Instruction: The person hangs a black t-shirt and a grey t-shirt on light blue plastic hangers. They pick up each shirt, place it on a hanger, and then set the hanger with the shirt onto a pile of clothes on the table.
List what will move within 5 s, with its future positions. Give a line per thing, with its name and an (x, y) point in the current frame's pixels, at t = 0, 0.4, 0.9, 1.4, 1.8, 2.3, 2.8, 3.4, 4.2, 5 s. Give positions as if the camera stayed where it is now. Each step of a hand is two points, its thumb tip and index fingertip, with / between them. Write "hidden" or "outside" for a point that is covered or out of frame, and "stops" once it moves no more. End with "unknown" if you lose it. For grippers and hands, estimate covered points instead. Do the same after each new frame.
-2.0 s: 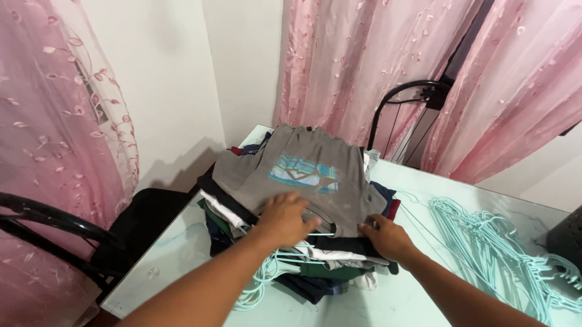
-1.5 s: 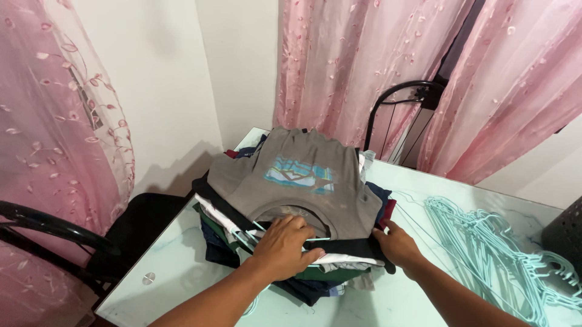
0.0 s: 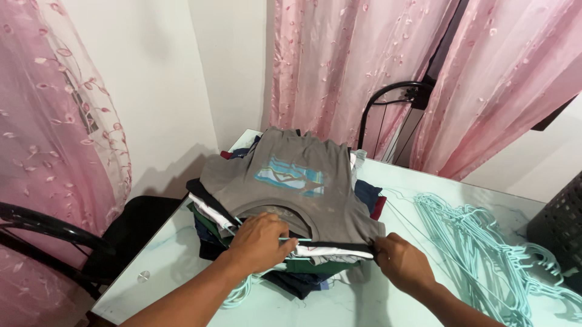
left hand: (294, 244)/(283, 238) (334, 241)/(331, 227) (324, 243)/(324, 240) (325, 249)/(326, 241) (325, 256)/(323, 241) (268, 258)/(240, 244) (248, 310)/(230, 279) (243, 305)/(221, 306) (284, 282)/(266, 260) (325, 274)/(313, 244)
right hand: (381, 251)/(377, 246) (379, 233)/(378, 225) (392, 231)/(390, 234) (379, 244)/(374, 239) (388, 248)/(386, 243) (317, 270)/(316, 233) (317, 289)/(315, 245) (322, 296)/(319, 250) (323, 301)/(320, 250) (336, 303)/(332, 255)

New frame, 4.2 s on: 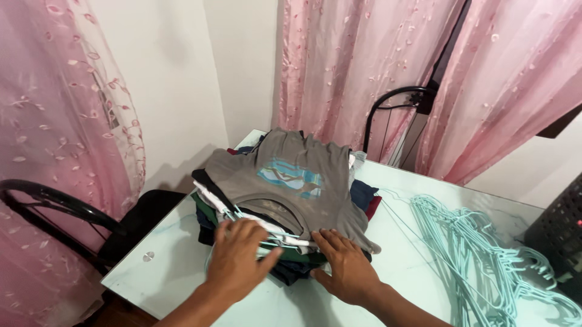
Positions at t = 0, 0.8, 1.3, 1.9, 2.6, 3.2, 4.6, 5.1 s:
left hand: (278, 253)/(264, 234) (317, 252)/(308, 225) (397, 238)/(389, 212) (523, 224)/(519, 191) outside outside outside outside
right hand: (314, 275)/(314, 231) (326, 278)/(324, 236) (398, 248)/(399, 227) (537, 213)/(551, 195) outside outside outside outside

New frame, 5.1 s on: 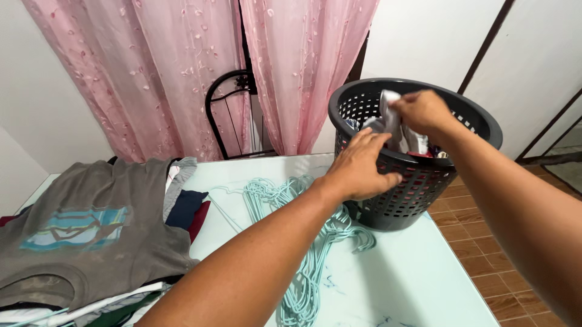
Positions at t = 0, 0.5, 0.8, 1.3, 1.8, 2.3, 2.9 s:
light grey garment: (398, 125) (364, 132) (329, 166) (277, 208) (249, 208) (257, 219) (222, 238)
left hand: (397, 180)/(383, 131) (369, 154)/(361, 132) (325, 142)/(324, 141) (262, 139)/(276, 166) (222, 162)/(212, 188) (215, 220)/(211, 211) (201, 190)/(221, 196)
right hand: (394, 104)/(395, 108) (367, 98)/(364, 110) (333, 131)/(332, 117) (295, 184)/(291, 185) (315, 157)/(308, 168) (340, 119)/(331, 126) (292, 184)/(289, 171)

